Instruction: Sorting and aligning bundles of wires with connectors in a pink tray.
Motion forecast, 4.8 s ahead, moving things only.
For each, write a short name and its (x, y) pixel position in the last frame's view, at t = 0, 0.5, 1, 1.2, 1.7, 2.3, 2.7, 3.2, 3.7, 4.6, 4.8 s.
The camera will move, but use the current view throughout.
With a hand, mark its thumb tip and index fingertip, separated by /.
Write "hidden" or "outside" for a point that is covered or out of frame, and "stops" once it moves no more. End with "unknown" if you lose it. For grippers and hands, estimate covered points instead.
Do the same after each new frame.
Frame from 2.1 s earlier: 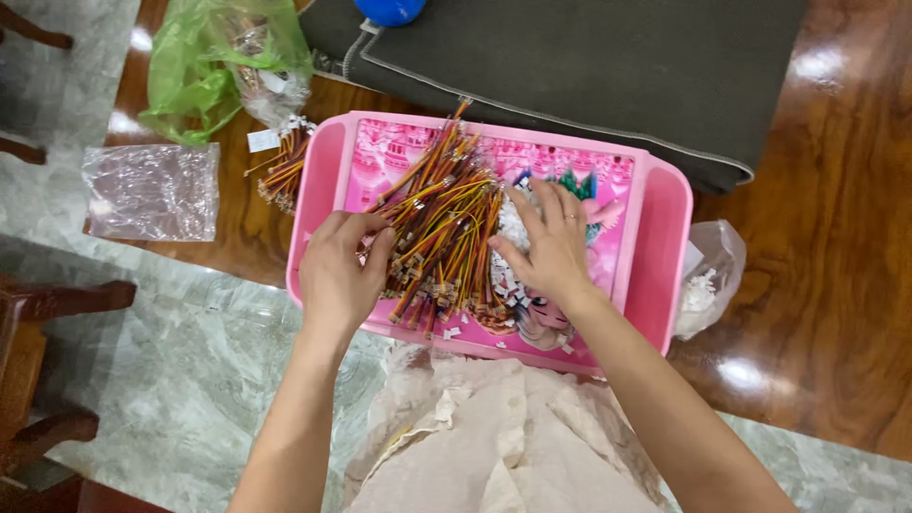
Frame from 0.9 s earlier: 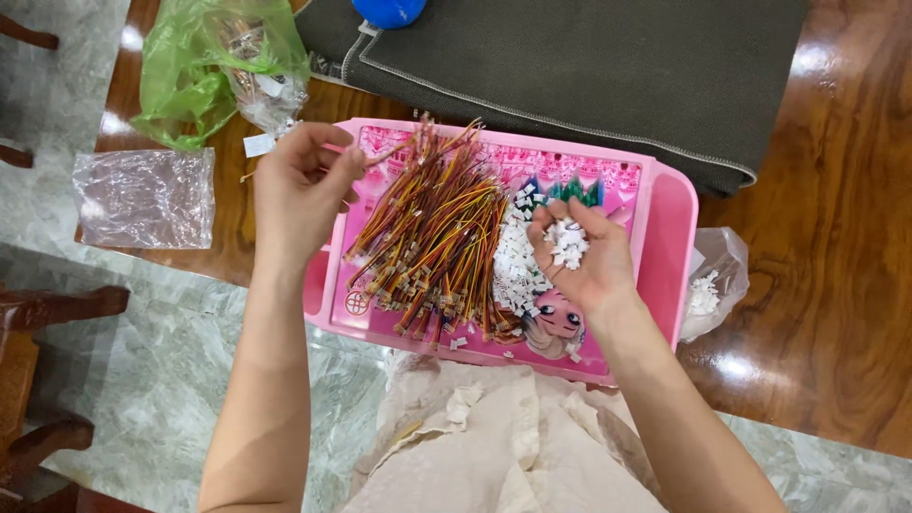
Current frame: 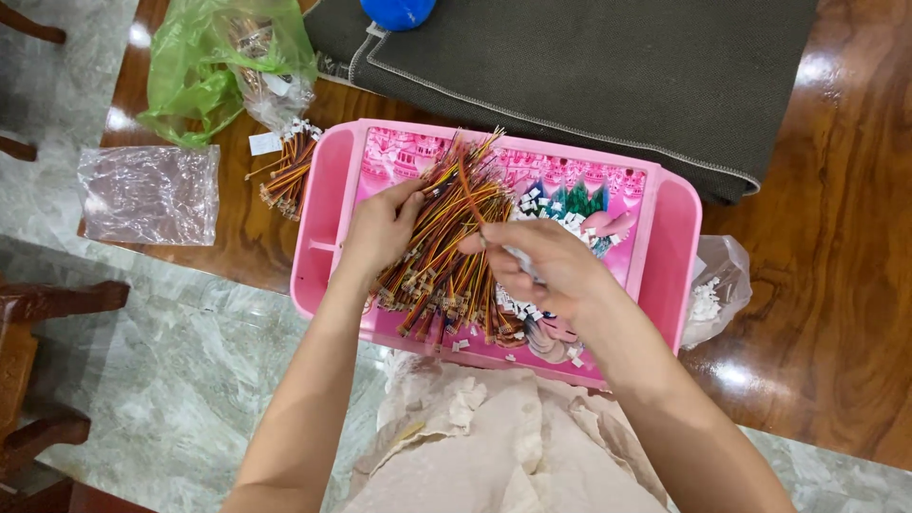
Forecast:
handful of small white connectors: (524, 262) hidden hidden hidden (603, 327) (591, 315) (589, 330) (597, 330) (610, 330) (592, 313) (587, 317)
red, yellow and black wire bundle: (467, 192) (502, 206) (494, 261) (502, 331) (505, 344) (528, 303) (534, 301) (536, 318) (534, 319) (531, 305) (528, 304)
left hand: (419, 196)/(427, 183) (502, 268)/(508, 249) (491, 202)/(508, 199) (543, 284)/(552, 290) (554, 310)/(559, 323) (544, 287)/(553, 293) (538, 304)/(548, 310) (536, 325)/(546, 324) (528, 319)/(536, 326) (525, 311)/(536, 321) (521, 310)/(533, 322)
right hand: (486, 229)/(479, 250) (502, 286)/(503, 303) (513, 341)/(504, 352) (583, 278)/(567, 261) (570, 270)/(545, 269) (599, 261)/(539, 249) (566, 298)/(544, 270) (552, 315)/(538, 292) (557, 320)/(547, 295) (542, 306)/(542, 290) (538, 307)/(536, 292)

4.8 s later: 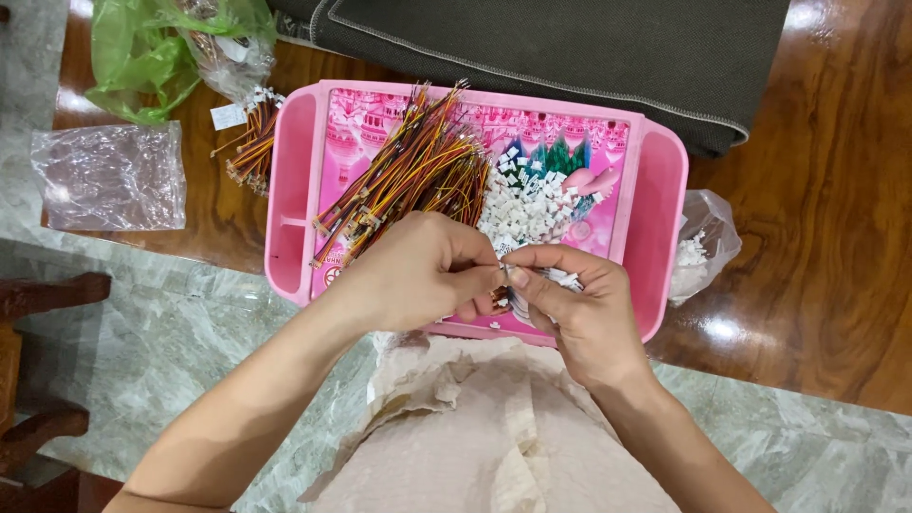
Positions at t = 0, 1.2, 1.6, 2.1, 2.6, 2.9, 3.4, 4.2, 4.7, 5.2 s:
handful of small white connectors: (564, 281) (567, 281) (561, 275) (548, 278) (544, 285) (521, 293) (487, 294) hidden hidden (562, 315)
red, yellow and black wire bundle: (502, 271) (508, 256) (501, 256) (496, 251) (358, 201) (361, 199) (409, 245) (406, 272) (415, 258) (454, 296)
red, yellow and black wire bundle: hidden hidden hidden hidden hidden hidden (450, 213) (461, 273) (480, 266) (508, 222)
left hand: (492, 278)/(507, 289) (499, 264)/(507, 256) (494, 265)/(493, 262) (494, 266)/(491, 267) (382, 204)/(374, 206) (385, 210)/(377, 205) (437, 252)/(444, 253) (408, 180)/(434, 204) (397, 185)/(408, 194) (508, 257)/(516, 260)
right hand: (514, 273)/(511, 258) (525, 263)/(520, 245) (514, 263)/(511, 245) (503, 263)/(500, 248) (527, 235)/(504, 231) (490, 244)/(474, 243) (453, 248)/(444, 259) (465, 344)/(455, 359) (511, 328)/(525, 352) (520, 283)/(532, 305)

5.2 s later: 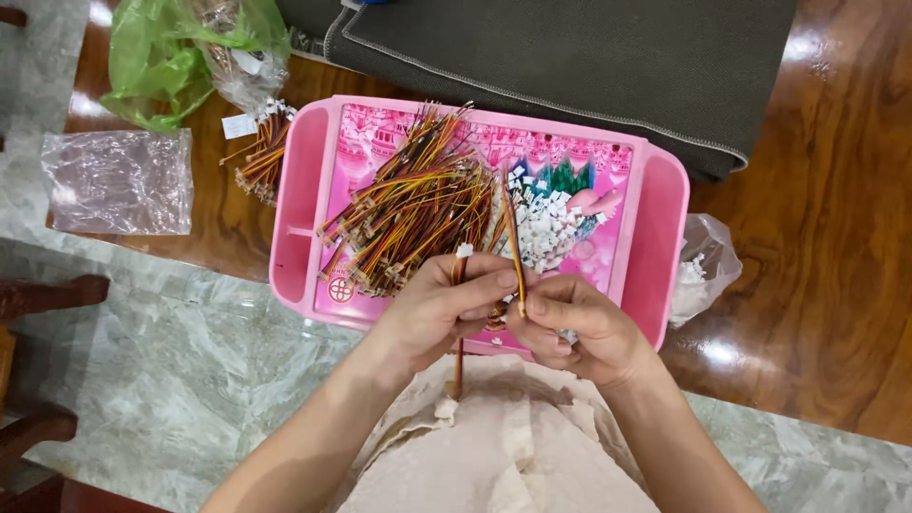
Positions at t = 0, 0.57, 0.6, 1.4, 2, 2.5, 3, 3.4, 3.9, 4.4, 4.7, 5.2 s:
handful of small white connectors: (566, 335) (549, 334) (546, 338) (583, 298) (587, 311) (593, 304) (598, 317) (598, 313) (589, 312) (583, 302) (590, 298) (583, 309)
red, yellow and black wire bundle: (459, 313) (435, 273) (431, 259) (468, 259) (482, 274) (485, 285) (486, 274) (486, 273) (490, 270) (496, 269) (492, 266) (492, 277)
red, yellow and black wire bundle: (513, 242) (488, 252) (485, 252) (514, 277) (530, 297) (531, 306) (524, 298) (521, 298) (517, 297) (520, 291) (525, 286) (527, 286)
left hand: (514, 276)/(521, 280) (492, 213)/(494, 213) (481, 198)/(484, 199) (529, 265)/(537, 263) (533, 302)/(539, 299) (528, 314)/(535, 315) (519, 311)/(519, 317) (511, 309)/(512, 320) (500, 301)/(502, 307) (500, 290)/(508, 294) (512, 284)/(528, 295) (513, 290)/(526, 287)
right hand: (524, 302)/(535, 324) (498, 338)/(488, 334) (497, 347)/(487, 342) (583, 265)/(529, 232) (549, 288)/(529, 266) (547, 296)/(530, 284) (555, 297)/(536, 288) (549, 298)/(532, 279) (541, 299)/(526, 287) (534, 291)/(525, 278) (544, 281)/(534, 270) (543, 285)/(530, 276)

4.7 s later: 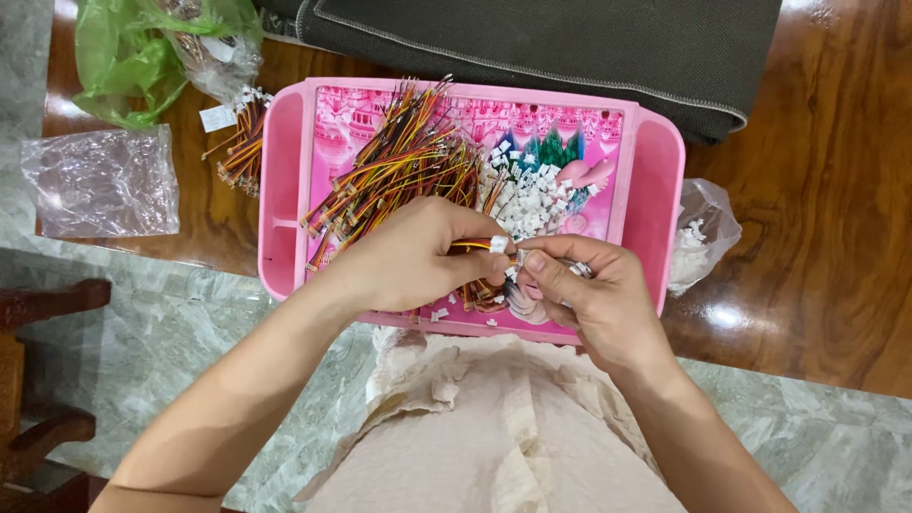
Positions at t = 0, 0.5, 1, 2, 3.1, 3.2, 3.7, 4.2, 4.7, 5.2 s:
handful of small white connectors: (579, 272) (573, 284) (560, 279) (549, 302) hidden hidden hidden (563, 305) (557, 311) (554, 303)
red, yellow and black wire bundle: (473, 245) (474, 256) (478, 249) (456, 259) (397, 243) (418, 243) (442, 260) (431, 268) (444, 280) (438, 274)
red, yellow and black wire bundle: hidden hidden hidden hidden (451, 270) (450, 300) (456, 317) (447, 302) (494, 292) (497, 282)
left hand: (495, 262)/(512, 273) (497, 268)/(511, 265) (486, 256)/(499, 256) (447, 280)/(438, 274) (456, 196)/(465, 200) (481, 230)/(486, 233) (510, 264)/(513, 269) (497, 276)/(500, 285) (500, 305)/(505, 303) (501, 287)/(505, 288)
right hand: (530, 257)/(521, 247) (529, 262)/(517, 252) (516, 263)/(507, 260) (515, 256)/(509, 273) (474, 341)/(461, 342) (531, 271)/(518, 284) (517, 233)/(504, 238) (525, 269)/(504, 235) (526, 253)/(503, 259) (522, 255)/(512, 256)

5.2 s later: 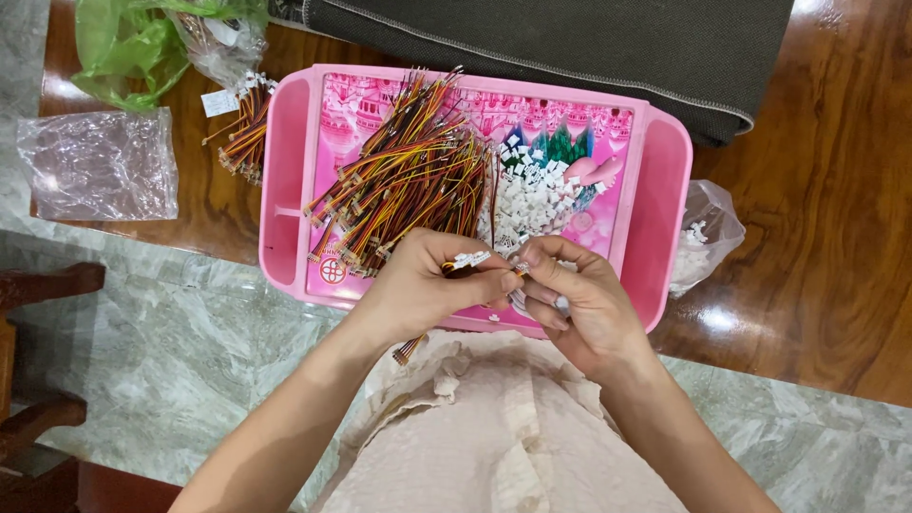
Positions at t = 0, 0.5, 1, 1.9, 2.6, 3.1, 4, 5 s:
handful of small white connectors: (561, 301) (568, 292) (582, 297) (576, 286) (568, 273) (570, 277) hidden hidden
red, yellow and black wire bundle: (447, 268) (449, 274) (452, 266) (463, 268) (468, 254) (463, 245) (475, 259) (467, 219)
red, yellow and black wire bundle: (506, 278) (505, 283) (489, 301) (502, 292) (506, 268) (507, 270) hidden hidden
left hand: (510, 283)/(515, 283) (504, 295)/(512, 294) (501, 306)/(505, 305) (481, 291)/(483, 298) (495, 274)/(495, 295) (493, 268)/(491, 269) (509, 265)/(473, 258) (536, 230)/(537, 240)
right hand: (531, 251)/(520, 252) (518, 286)/(508, 267) (531, 294)/(520, 274) (523, 294)/(519, 276) (521, 267)/(517, 254) (523, 273)/(519, 256) (570, 233)/(553, 256) (560, 241)/(548, 258)

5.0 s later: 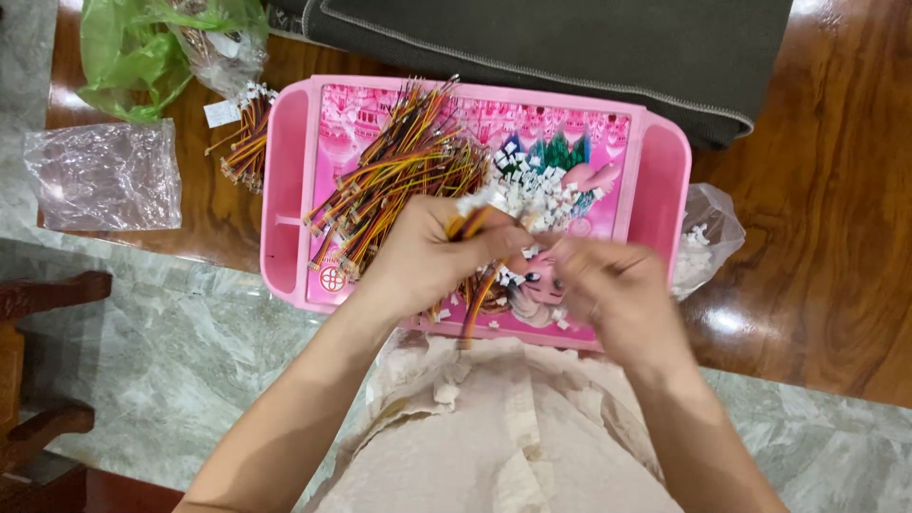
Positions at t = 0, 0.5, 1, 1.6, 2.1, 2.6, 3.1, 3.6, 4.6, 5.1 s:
handful of small white connectors: hidden (585, 307) (567, 293) (574, 307) (578, 305) (584, 302) (589, 305) (572, 287) (561, 287) (553, 289)
red, yellow and black wire bundle: (462, 228) (468, 249) (466, 258) (459, 264) (460, 270) (464, 270) (469, 266) (477, 268) (452, 259) (463, 268)
red, yellow and black wire bundle: (480, 292) (475, 306) (465, 303) (464, 305) (511, 280) (464, 311) (462, 309) (511, 283) (499, 287) (497, 288)
left hand: (530, 239)/(531, 249) (544, 256)/(547, 257) (527, 260)/(529, 274) (521, 285)/(522, 289) (512, 289)/(518, 296) (509, 308)/(512, 307) (507, 310)/(501, 316) (498, 294)/(488, 308) (485, 280)/(493, 279) (491, 280)/(487, 279)
right hand: (556, 249)/(544, 266) (551, 232)/(539, 239) (568, 226)/(527, 229) (539, 266)/(521, 253) (527, 290)/(520, 263) (536, 303)/(529, 280) (538, 301)/(528, 283) (524, 290)/(524, 271) (518, 288)/(514, 272) (506, 288)/(504, 275)

